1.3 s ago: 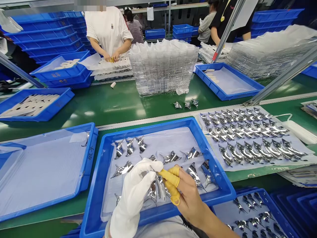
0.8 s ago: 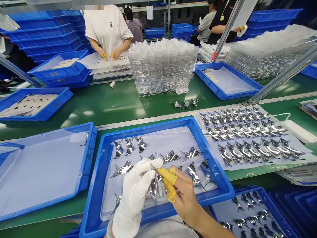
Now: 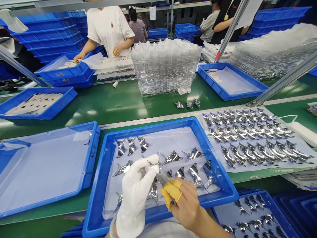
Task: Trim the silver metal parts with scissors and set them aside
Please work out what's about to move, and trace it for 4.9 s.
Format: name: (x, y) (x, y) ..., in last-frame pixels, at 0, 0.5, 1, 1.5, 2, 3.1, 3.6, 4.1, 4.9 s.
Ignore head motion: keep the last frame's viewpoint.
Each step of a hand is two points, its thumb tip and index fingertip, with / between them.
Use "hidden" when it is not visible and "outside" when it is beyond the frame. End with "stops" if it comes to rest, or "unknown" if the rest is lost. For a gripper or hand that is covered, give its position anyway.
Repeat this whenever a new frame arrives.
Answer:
curved silver metal part: (162, 178) (162, 173) (160, 177) (164, 178) (162, 183) (159, 180) (160, 182) (161, 177) (159, 170)
thin blue-ended trimming tool: hidden (183, 186) (177, 201) (183, 185) (185, 184) (183, 179) (181, 175) (181, 180) (180, 179)
left hand: (155, 163)/(153, 159) (152, 165)/(151, 155) (147, 166)/(149, 161) (157, 173)/(159, 174) (153, 158)/(150, 157) (152, 153)/(151, 155) (160, 183)/(161, 161) unknown
right hand: (167, 189)/(160, 191) (170, 178)/(170, 189) (175, 189)/(165, 190) (171, 180)/(169, 189) (171, 181)/(171, 187) (167, 178)/(169, 183) (163, 169)/(169, 179) (166, 173)/(169, 183) (165, 175)/(168, 187)

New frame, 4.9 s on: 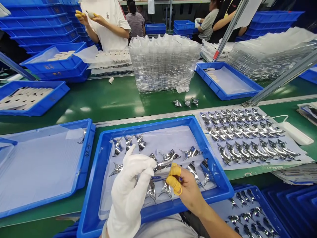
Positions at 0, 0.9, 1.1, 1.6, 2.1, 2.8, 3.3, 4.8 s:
curved silver metal part: (160, 171) (149, 157) (155, 138) (150, 139) stops
curved silver metal part: (118, 169) (118, 169) (118, 169) (118, 169) (123, 164) (156, 163) (153, 174) (153, 173)
thin blue-ended trimming tool: (180, 179) (168, 157) hidden hidden hidden (176, 179) (173, 196) (176, 187)
left hand: (148, 168)/(153, 167) (119, 145)/(123, 148) (106, 149)/(112, 150) (118, 163)/(117, 165) (115, 162)/(115, 165) (148, 163)/(144, 151) (144, 172)/(148, 168) (143, 168)/(142, 162)
right hand: (165, 175)/(168, 187) (154, 157)/(157, 164) (157, 145)/(157, 146) (152, 142)/(153, 141) (157, 162)/(158, 168) (158, 173)/(162, 183) (168, 183)/(156, 179) (161, 179)/(162, 194)

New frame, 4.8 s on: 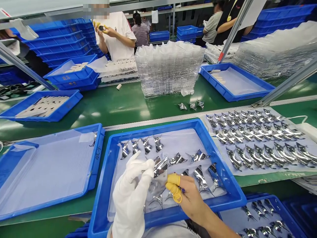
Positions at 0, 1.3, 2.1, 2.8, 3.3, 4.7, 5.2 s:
curved silver metal part: (158, 175) (159, 177) (161, 176) (162, 178) (161, 178) (162, 180) (164, 174)
thin blue-ended trimming tool: (182, 190) (186, 188) (188, 192) (188, 180) (186, 181) (186, 183) (185, 185)
left hand: (149, 170)/(148, 165) (157, 161)/(153, 153) (156, 158)/(152, 153) (158, 155)/(154, 152) (156, 154)/(153, 151) (155, 154)/(154, 154) (156, 174)/(156, 170)
right hand: (167, 182)/(168, 197) (167, 182)/(173, 193) (168, 180)/(172, 193) (170, 174)/(171, 182) (166, 176)/(168, 184) (169, 178)/(171, 186) (169, 178)/(173, 190)

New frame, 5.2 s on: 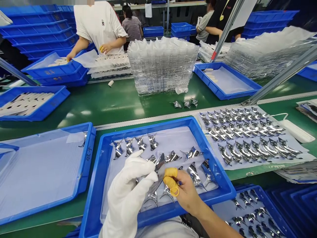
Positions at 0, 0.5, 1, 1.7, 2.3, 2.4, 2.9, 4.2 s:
curved silver metal part: (158, 173) (154, 174) (151, 173) (164, 135) (163, 141) stops
curved silver metal part: hidden hidden hidden (149, 161) (147, 164) (147, 166) (147, 166) (179, 184)
thin blue-ended trimming tool: (179, 183) (174, 203) (175, 174) (180, 144) hidden hidden hidden hidden
left hand: (150, 174)/(149, 170) (142, 162)/(144, 160) (143, 153)/(142, 153) (140, 167)/(142, 162) (141, 169)/(144, 166) (139, 166)/(142, 167) (141, 167)/(142, 161) (179, 187)/(163, 169)
right hand: (163, 176)/(167, 188) (163, 186)/(157, 187) (157, 172)/(161, 179) (161, 143)/(163, 140) (157, 166)/(153, 166) (156, 166)/(152, 167) (159, 168)/(153, 168) (187, 204)/(190, 209)

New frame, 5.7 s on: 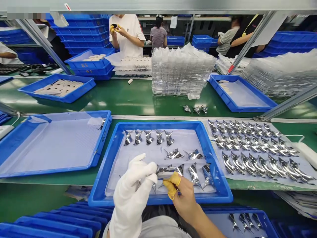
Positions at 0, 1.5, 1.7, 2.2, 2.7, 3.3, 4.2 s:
curved silver metal part: (163, 172) (158, 170) (154, 173) (163, 172) (159, 173) (161, 174) (160, 170)
thin blue-ended trimming tool: (178, 192) (175, 190) (177, 189) (172, 198) hidden hidden hidden
left hand: (150, 175)/(152, 167) (146, 169)/(146, 163) (145, 164)/(143, 157) (153, 166)/(152, 155) (151, 165)/(155, 159) (156, 164)/(159, 158) (155, 161)/(154, 154)
right hand: (168, 180)/(162, 186) (165, 179)/(160, 186) (162, 180)/(160, 188) (170, 182)/(158, 178) (172, 173)/(163, 162) (169, 172)/(164, 187) (164, 178)/(159, 171)

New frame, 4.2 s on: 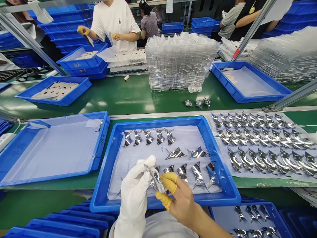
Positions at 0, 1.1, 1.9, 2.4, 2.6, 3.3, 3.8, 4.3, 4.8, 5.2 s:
curved silver metal part: (157, 180) (159, 179) (159, 180) (161, 178) (161, 179) (164, 185) (164, 174) (170, 175) (165, 176) (177, 150)
thin blue-ended trimming tool: hidden (181, 185) (182, 180) (183, 177) (184, 178) (184, 179) (184, 179) (188, 182) (186, 176) hidden
left hand: (151, 169)/(151, 161) (147, 163)/(146, 160) (151, 158)/(147, 158) (154, 154)/(151, 153) (154, 154)/(151, 152) unknown
right hand: (163, 188)/(156, 180) (168, 185)/(163, 190) (168, 179)/(166, 184) (170, 179)/(167, 180) (170, 182)/(168, 181) (164, 170)/(171, 178) (173, 180)/(171, 184) (173, 179)/(174, 190) (173, 176)/(172, 179) (179, 149)/(179, 153)

